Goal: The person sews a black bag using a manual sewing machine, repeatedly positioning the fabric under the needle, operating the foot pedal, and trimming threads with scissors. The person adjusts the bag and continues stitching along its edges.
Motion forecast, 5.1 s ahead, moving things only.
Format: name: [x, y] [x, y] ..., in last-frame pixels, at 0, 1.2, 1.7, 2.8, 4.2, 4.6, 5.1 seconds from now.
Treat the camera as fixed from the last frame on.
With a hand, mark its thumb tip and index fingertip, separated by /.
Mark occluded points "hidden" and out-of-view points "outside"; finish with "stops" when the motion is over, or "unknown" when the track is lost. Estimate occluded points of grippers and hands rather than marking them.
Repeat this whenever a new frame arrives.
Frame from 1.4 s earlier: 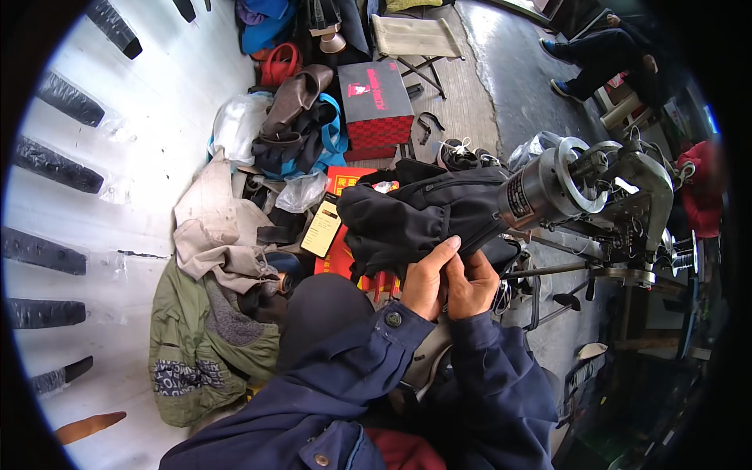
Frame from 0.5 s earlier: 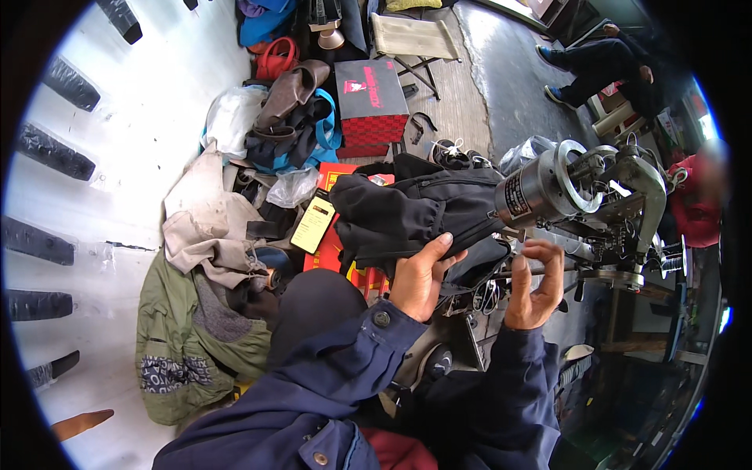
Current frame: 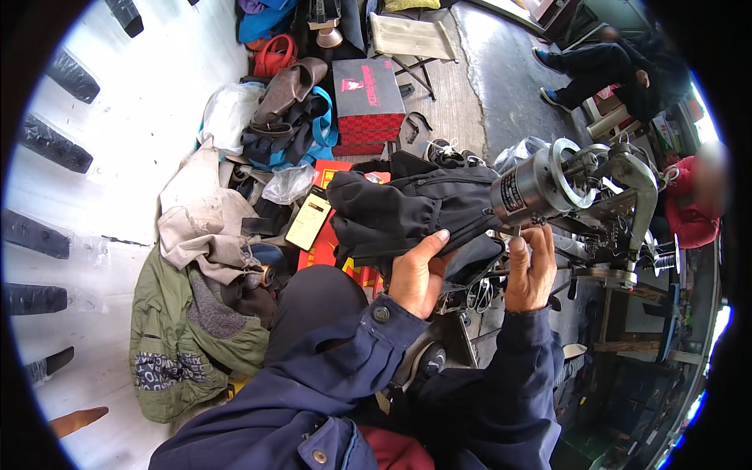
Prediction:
black backpack: [418, 214] [431, 220] [432, 220] [433, 218] [432, 218] [440, 224] [436, 214]
left hand: [442, 233]/[452, 221] [439, 237]/[446, 225] [437, 232]/[443, 221] [445, 227]/[446, 225] [448, 222]/[456, 224] stops
right hand: [514, 236]/[518, 241] [616, 293]/[624, 288] [617, 292]/[621, 288] [560, 287]/[560, 282] [602, 288]/[599, 287] [610, 291]/[606, 292] [607, 287]/[606, 286]

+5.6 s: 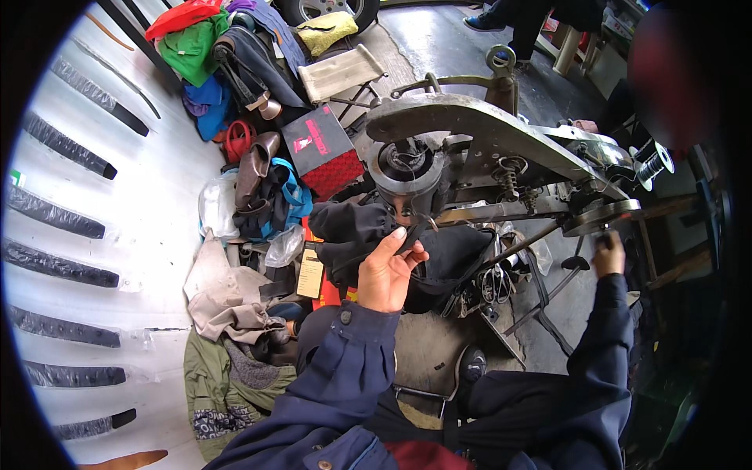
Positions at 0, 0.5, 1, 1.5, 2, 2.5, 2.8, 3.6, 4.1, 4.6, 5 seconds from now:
left hand: [396, 232]/[405, 233] [399, 228]/[406, 233] [400, 227]/[409, 231] [396, 228]/[412, 236] [399, 229]/[414, 237] [399, 228]/[413, 236] [381, 225]/[411, 234] [388, 224]/[414, 228] stops
right hand: [599, 230]/[600, 228] [579, 239]/[580, 236] [570, 243]/[571, 239] [566, 247]/[568, 245] [627, 227]/[628, 219] [623, 226]/[625, 217] [581, 242]/[585, 234] [630, 228]/[631, 218] [625, 225]/[626, 217] [626, 225]/[626, 219] [606, 230]/[603, 228]

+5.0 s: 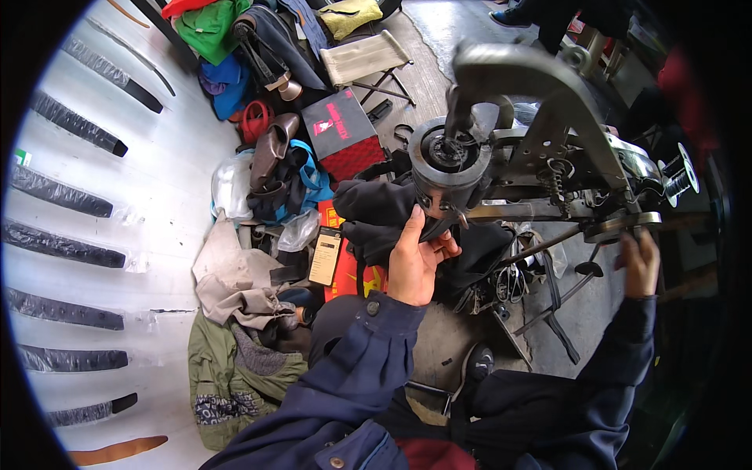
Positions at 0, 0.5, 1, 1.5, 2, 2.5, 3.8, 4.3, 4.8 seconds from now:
large metal scissors: hidden hidden hidden hidden hidden hidden [495, 320] [452, 287] [451, 283]
left hand: [414, 212]/[441, 225] [421, 212]/[443, 219] [420, 211]/[441, 218] [428, 209]/[448, 207] [419, 198]/[443, 204] [407, 198]/[429, 199] [408, 210]/[428, 214] [413, 211]/[438, 221] [413, 210]/[437, 219]
right hand: [624, 240]/[622, 238] [605, 244]/[600, 249] [568, 216]/[571, 194] [517, 186]/[513, 172] [513, 272]/[514, 211] [499, 267]/[509, 225] [480, 333]/[477, 330] [487, 268]/[444, 313] [483, 269]/[442, 311]

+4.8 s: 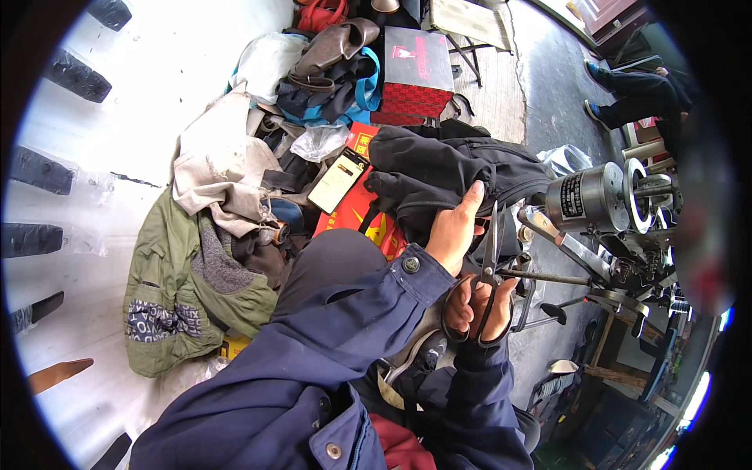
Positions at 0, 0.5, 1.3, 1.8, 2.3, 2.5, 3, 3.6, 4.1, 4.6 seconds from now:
black backpack: [449, 173] [447, 173] [444, 172] [441, 171] [444, 183] [446, 190] [434, 191] [423, 226] [431, 238] [448, 247]
large metal scissors: [486, 275] [486, 261] [490, 263] [484, 280] [474, 315] [471, 320] [461, 324] [457, 305] [422, 365] [399, 345]
black zipper end strip: hidden hidden hidden hidden hidden hidden hidden hidden [377, 284] [399, 299]
left hand: [476, 186]/[487, 206] [477, 187]/[487, 206] [471, 177]/[489, 191] [463, 183]/[483, 209] [425, 208]/[430, 215] [422, 157]/[431, 157] [426, 173]/[422, 166] [381, 328]/[393, 319] [368, 274]/[379, 277] [375, 300]/[382, 307]
right hand: [520, 277]/[467, 298] [513, 266]/[466, 289] [522, 267]/[466, 283] [477, 290]/[460, 296] [451, 328]/[453, 331] [444, 336]/[448, 338] [437, 338]/[439, 340] [433, 302]/[439, 295] [414, 375]/[395, 378] [405, 352]/[367, 362]

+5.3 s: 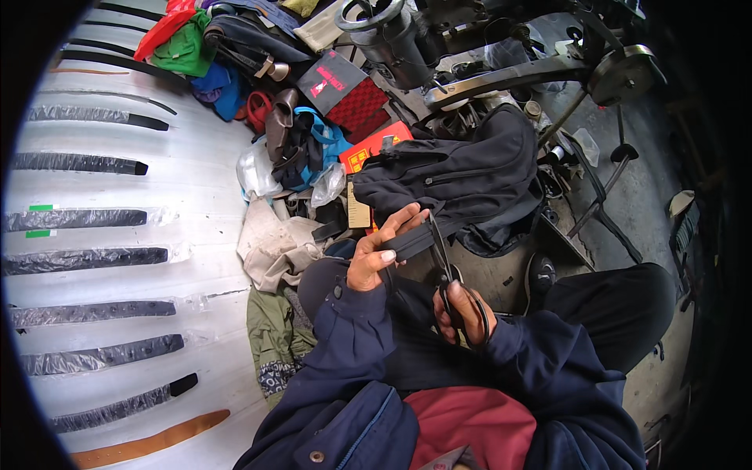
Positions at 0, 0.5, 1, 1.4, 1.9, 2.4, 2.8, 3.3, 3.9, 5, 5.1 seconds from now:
black backpack: [456, 179] [457, 180] [461, 200] [461, 200] [461, 200] [461, 200] [459, 201] [451, 188] [482, 252] [496, 257] [498, 257]
large metal scissors: [449, 275] [451, 267] [525, 237] [603, 234] [571, 205] [545, 174] stops
black zipper end strip: [407, 243] [411, 243] [397, 229] hidden hidden hidden hidden hidden hidden hidden hidden
left hand: [390, 257]/[401, 258] [391, 258]/[413, 247] [382, 242]/[397, 229] [510, 303]/[515, 293] [538, 289]/[537, 275] [498, 282]/[495, 260] [483, 253]/[480, 249] [374, 168]/[371, 166] [404, 186]/[400, 186] [480, 288]/[481, 283] [482, 289]/[483, 284]
right hand: [451, 281]/[442, 313] [443, 274]/[442, 301] [491, 243]/[489, 231] [577, 227]/[570, 231] [563, 216]/[576, 217] [542, 180]/[549, 169] [536, 208]/[535, 209] [478, 255]/[461, 228] [481, 324]/[482, 322] [487, 278]/[493, 292] [488, 278]/[496, 292]

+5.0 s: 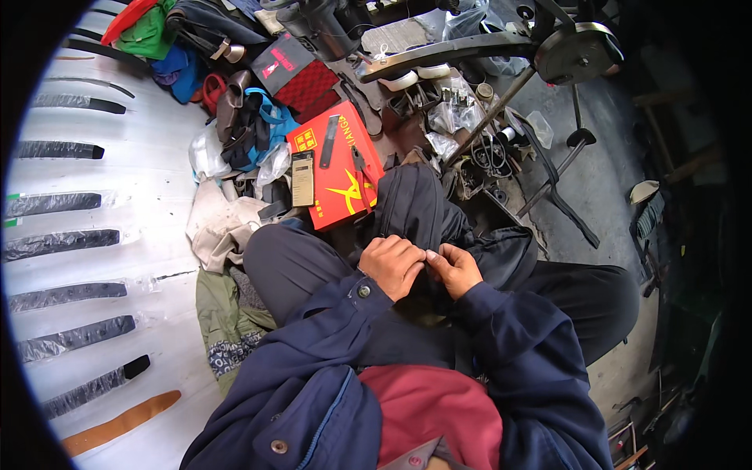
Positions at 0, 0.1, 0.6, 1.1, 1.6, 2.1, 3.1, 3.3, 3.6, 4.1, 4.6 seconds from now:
black backpack: [437, 233] [440, 233] [444, 231] [469, 244] [456, 246] [456, 246] [432, 228] [437, 225] [440, 234] [439, 245] [439, 237]
left hand: [419, 263]/[420, 258] [421, 263]/[422, 258] [411, 262]/[408, 255] [480, 120]/[462, 116] [435, 114]/[433, 113] [443, 118]/[453, 113] [421, 242]/[417, 241] [427, 240]/[427, 247] [418, 243]/[416, 246] [414, 274]/[406, 272] [434, 290]/[459, 283]
right hand: [428, 254]/[435, 268] [429, 254]/[438, 268] [438, 261]/[442, 275] [437, 257]/[440, 253] [478, 227]/[479, 220] [475, 202]/[472, 199] [426, 217]/[429, 226] [429, 221]/[430, 231] [432, 219]/[430, 226] [426, 243]/[430, 241] [473, 204]/[470, 202]

